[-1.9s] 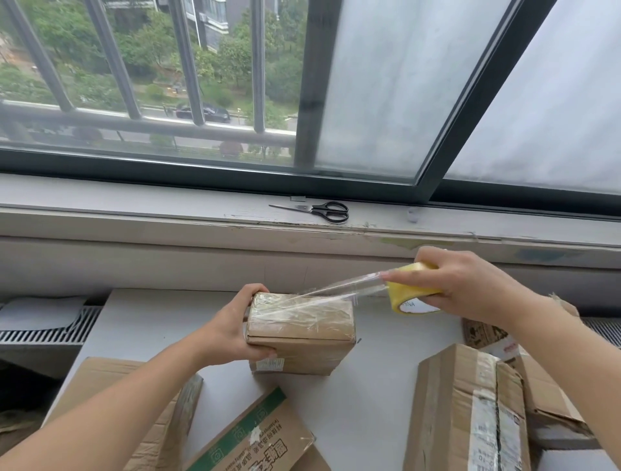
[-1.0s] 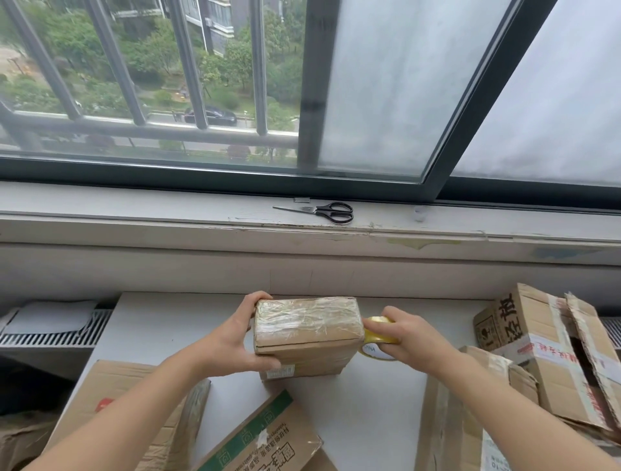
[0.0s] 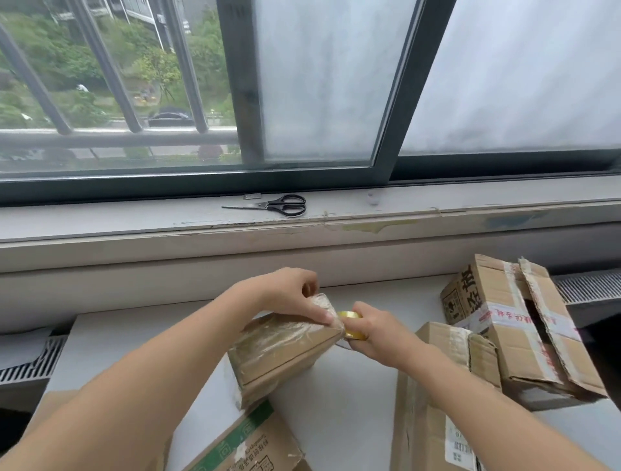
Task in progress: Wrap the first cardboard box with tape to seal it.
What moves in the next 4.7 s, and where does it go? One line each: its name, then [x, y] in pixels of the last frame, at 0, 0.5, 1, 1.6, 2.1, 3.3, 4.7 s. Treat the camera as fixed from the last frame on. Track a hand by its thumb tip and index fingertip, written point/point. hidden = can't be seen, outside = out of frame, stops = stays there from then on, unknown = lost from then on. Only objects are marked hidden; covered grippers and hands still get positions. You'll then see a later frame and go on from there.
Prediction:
small taped cardboard box with white labels: [283, 350] [287, 340] [284, 349] [272, 348] [273, 347] [260, 341] [249, 328]
yellowish roll of clear packing tape: [351, 328] [329, 302] [266, 323] [361, 320] [357, 330] [350, 324] [326, 309]
left hand: [335, 319]/[314, 298] [282, 344]/[284, 281] [259, 370]/[255, 318] [230, 373]/[233, 325] [232, 374]/[236, 324] [324, 355]/[318, 305] [216, 351]/[215, 302]
right hand: [348, 338]/[333, 322] [335, 294]/[301, 272] [273, 324]/[236, 304] [370, 336]/[331, 306] [365, 348]/[331, 312] [355, 326]/[325, 288] [330, 313]/[299, 291]

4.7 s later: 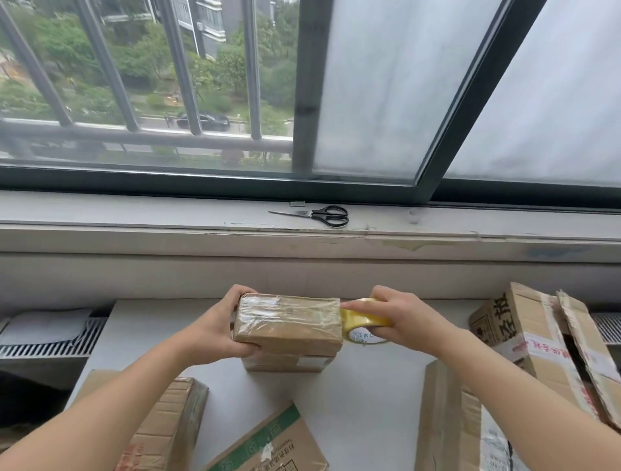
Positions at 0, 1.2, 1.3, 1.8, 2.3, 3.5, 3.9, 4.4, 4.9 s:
small taped cardboard box with white labels: [288, 331] [333, 338] [336, 348] [290, 351] [294, 353] [297, 350] stops
yellowish roll of clear packing tape: [366, 321] [359, 292] [340, 301] [376, 329] [390, 335] [380, 296] [381, 332] [373, 333] [374, 330]
left hand: [257, 350]/[258, 302] [329, 344]/[324, 283] [316, 355]/[310, 295] [248, 374]/[242, 323] [248, 375]/[245, 325] [252, 371]/[250, 323] [250, 375]/[249, 328] [262, 327]/[249, 331] [289, 315]/[267, 323]
right hand: [369, 325]/[341, 301] [364, 297]/[357, 246] [350, 307]/[328, 256] [375, 323]/[341, 305] [380, 327]/[346, 316] [383, 304]/[350, 287] [386, 335]/[349, 315] [379, 344]/[350, 314] [370, 337]/[351, 315]

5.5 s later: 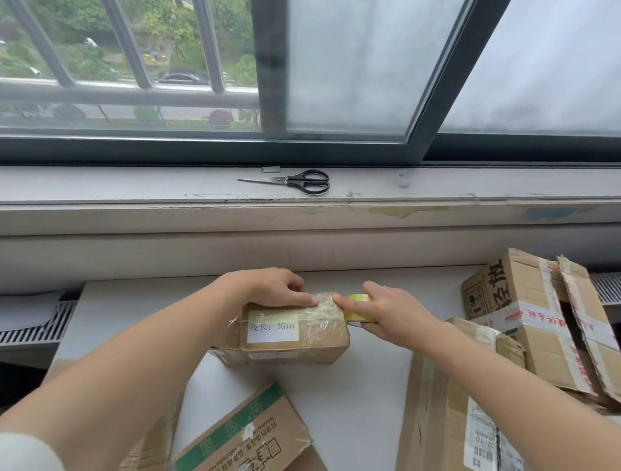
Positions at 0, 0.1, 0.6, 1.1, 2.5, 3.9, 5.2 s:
small taped cardboard box with white labels: [283, 331] [285, 333] [260, 340] [247, 336] [245, 304] [262, 309] [262, 309]
yellowish roll of clear packing tape: [358, 310] [357, 310] [358, 325] [347, 350] [338, 389] [333, 423] [330, 426]
left hand: [319, 300]/[297, 305] [325, 297]/[307, 305] [316, 302]/[298, 309] [312, 384]/[313, 311] [254, 346]/[306, 310] [327, 401]/[319, 385] [320, 381]/[321, 373]
right hand: [354, 322]/[335, 292] [352, 325]/[334, 293] [361, 326]/[345, 281] [348, 351]/[338, 312] [324, 397]/[337, 344] [327, 417]/[323, 359] [312, 192]/[321, 185]

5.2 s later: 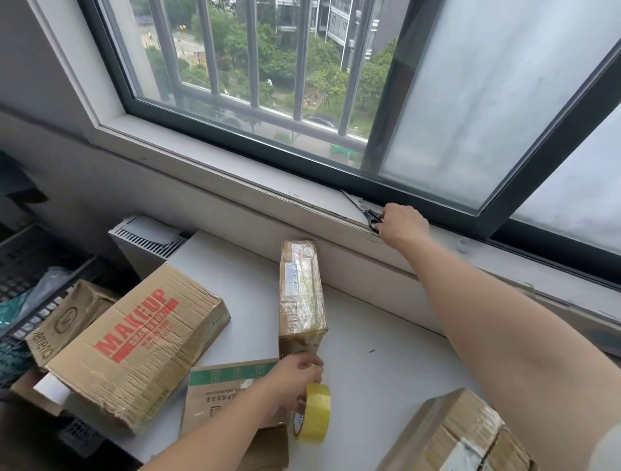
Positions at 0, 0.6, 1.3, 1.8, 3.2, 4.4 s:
yellowish roll of clear packing tape: [311, 413] [306, 416] [305, 419] [303, 417] [290, 460] [285, 443]
black-handled scissors: [368, 214] [371, 252] [368, 354] [364, 349] [361, 356] [343, 390]
left hand: [320, 372]/[324, 368] [312, 372]/[316, 385] [311, 377]/[315, 389] [308, 375]/[311, 387] [313, 414]/[311, 426] [307, 395]/[306, 409]
right hand: [377, 223]/[387, 221] [387, 267]/[389, 267] [376, 369]/[382, 358] [368, 360]/[373, 353] [373, 368]/[380, 354] [308, 344]/[307, 315]

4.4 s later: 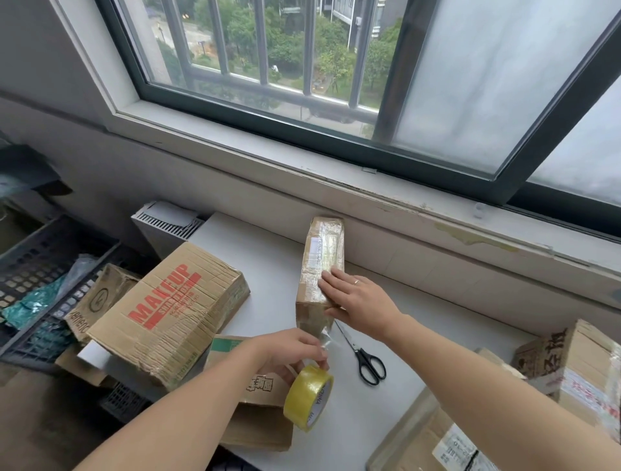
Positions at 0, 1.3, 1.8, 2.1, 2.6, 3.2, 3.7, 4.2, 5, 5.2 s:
small taped cardboard box with white labels: [320, 272] [282, 280] [278, 281] [280, 280] [273, 275] [259, 246] [278, 225] [242, 218] stops
yellowish roll of clear packing tape: [309, 397] [235, 351] [212, 319] [210, 310] [225, 302] [236, 255] [248, 239] [222, 254] [220, 306] [224, 289]
flat cardboard box with green stripe: [254, 387] [254, 387] [254, 387] [254, 387] [254, 387] [254, 387] [254, 387] [254, 387] [254, 370] [286, 341]
left hand: [327, 355]/[327, 368] [263, 318]/[263, 331] [236, 290]/[238, 305] [234, 279]/[234, 291] [248, 278]/[252, 284] [256, 235]/[258, 238] [263, 215]/[270, 221] [238, 226]/[238, 234] [240, 278]/[243, 285] [240, 259]/[240, 270]
right hand: [326, 310]/[324, 283] [277, 316]/[272, 289] [269, 278]/[322, 263] [284, 284]/[331, 276] [288, 275]/[316, 274] [268, 235]/[282, 245] [312, 231]/[335, 231] [270, 279]/[289, 269] [254, 390]/[249, 328] [273, 358]/[294, 316]

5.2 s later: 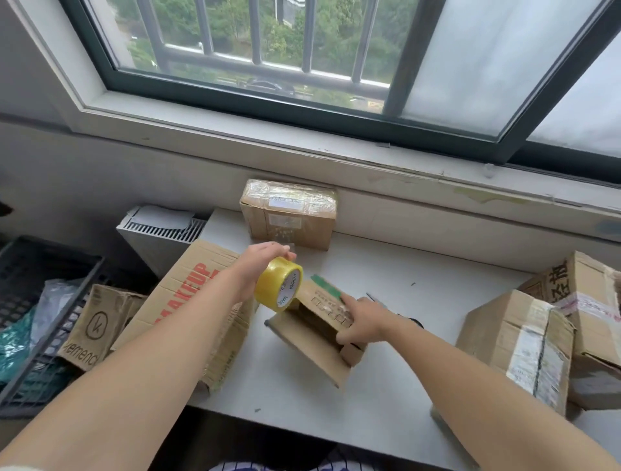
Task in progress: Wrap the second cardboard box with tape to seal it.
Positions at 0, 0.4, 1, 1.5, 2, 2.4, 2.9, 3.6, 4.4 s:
yellowish roll of clear packing tape: [278, 284] [302, 245] [342, 223] [320, 212] [309, 222] [273, 233] [290, 212] [310, 243] [325, 284]
flat cardboard box with green stripe: [321, 323] [388, 261] [389, 200] [372, 194] [356, 220] [381, 226] [346, 234] [339, 291] [335, 317]
left hand: [287, 250]/[292, 261] [315, 211]/[312, 218] [388, 183]/[363, 189] [363, 175]/[343, 175] [334, 158]/[328, 186] [303, 192]/[299, 208] [298, 201]/[302, 189] [317, 232]/[320, 232] [338, 284]/[340, 275]
right hand: [337, 339]/[339, 297] [392, 277]/[399, 260] [389, 214]/[412, 194] [370, 203]/[398, 190] [360, 213]/[366, 222] [385, 223]/[409, 223] [366, 232]/[353, 241] [360, 273]/[360, 291] [362, 283]/[364, 290]

